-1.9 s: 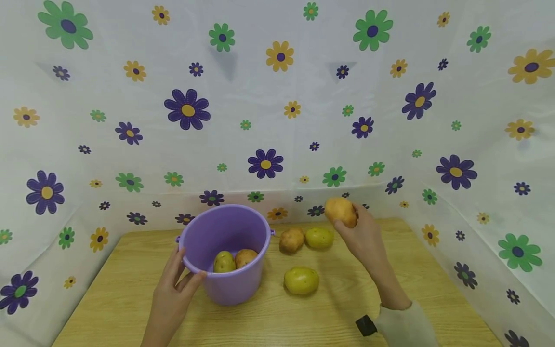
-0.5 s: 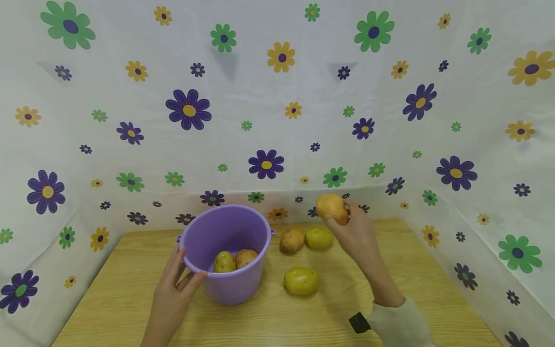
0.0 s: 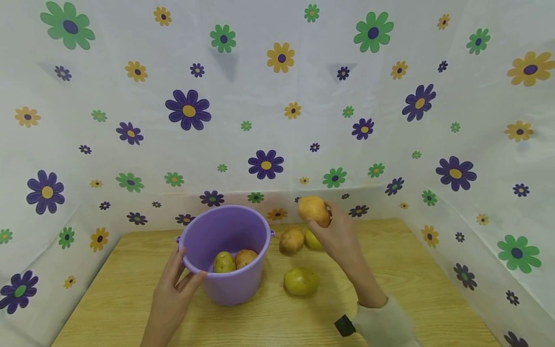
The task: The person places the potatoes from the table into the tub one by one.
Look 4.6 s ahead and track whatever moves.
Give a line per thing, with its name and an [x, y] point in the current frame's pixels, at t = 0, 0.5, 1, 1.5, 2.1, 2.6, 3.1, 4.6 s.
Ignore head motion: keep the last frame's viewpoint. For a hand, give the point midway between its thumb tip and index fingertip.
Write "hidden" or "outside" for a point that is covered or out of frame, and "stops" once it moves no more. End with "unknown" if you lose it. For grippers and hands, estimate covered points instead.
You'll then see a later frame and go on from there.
orange-brown potato: [313, 210] [293, 210] [270, 214] [248, 223] [219, 236] [211, 243] hidden hidden
right hand: [316, 210] [297, 211] [274, 214] [253, 221] [226, 235] [218, 240] [219, 246] [232, 229]

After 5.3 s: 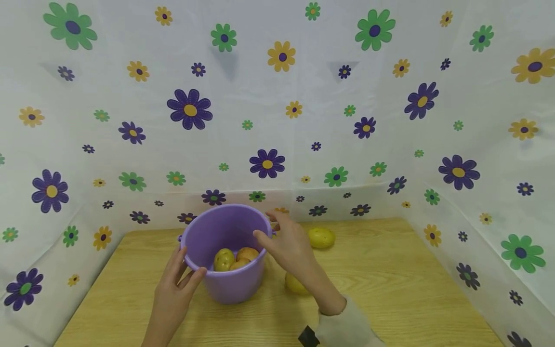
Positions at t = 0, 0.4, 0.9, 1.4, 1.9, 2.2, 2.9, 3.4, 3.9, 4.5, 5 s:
right hand: [262, 221] [280, 219] [314, 219] [342, 221] [340, 231] [334, 240] [320, 265] [313, 276] [309, 276] stops

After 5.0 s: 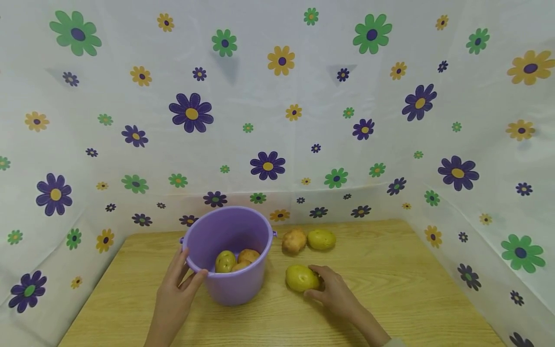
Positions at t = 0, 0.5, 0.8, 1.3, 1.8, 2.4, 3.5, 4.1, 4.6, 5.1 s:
large yellow-green potato: [302, 279] [302, 277] [302, 276] [305, 273] [309, 260] [316, 239] [321, 215] [310, 217] [287, 220] [258, 226]
right hand: [306, 277] [305, 276] [306, 276] [308, 272] [311, 260] [317, 241] [324, 218] [312, 220] [290, 224] [261, 229]

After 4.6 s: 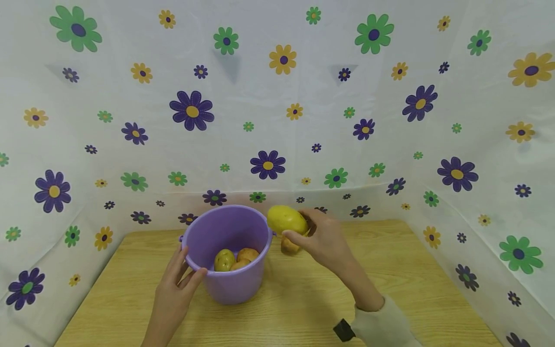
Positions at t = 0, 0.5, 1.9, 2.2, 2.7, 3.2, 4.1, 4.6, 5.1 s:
large yellow-green potato: [287, 220] [258, 225] [212, 241] [210, 257] [219, 263] stops
right hand: [290, 223] [262, 228] [216, 243] [218, 240] [222, 241] [228, 239] [253, 228] [273, 223] [298, 222]

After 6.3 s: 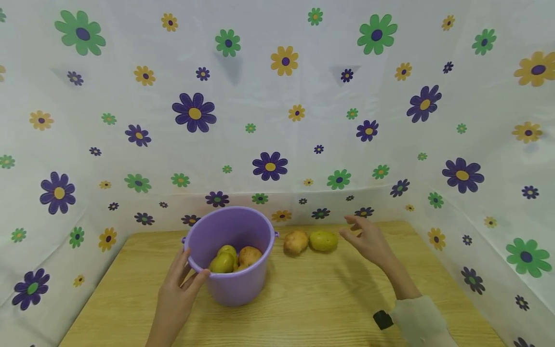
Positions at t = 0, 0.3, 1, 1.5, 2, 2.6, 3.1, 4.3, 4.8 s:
yellow-green potato: [323, 241] [323, 241] [323, 241] [322, 240] [322, 238] [321, 237] [321, 236] [330, 227] [336, 217]
right hand: [342, 223] [340, 228] [333, 237] [330, 238] [328, 238] [324, 236] [324, 234] [331, 227] [337, 216]

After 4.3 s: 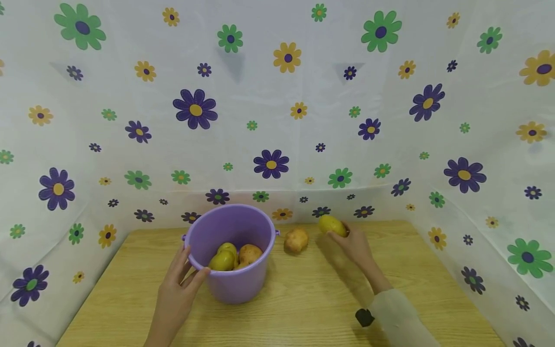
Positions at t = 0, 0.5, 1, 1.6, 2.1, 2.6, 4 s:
yellow-green potato: [332, 227] [338, 216] [342, 205] [344, 204] [339, 202] [320, 203] [256, 210]
right hand: [332, 226] [338, 215] [343, 206] [345, 205] [338, 203] [321, 203] [258, 211]

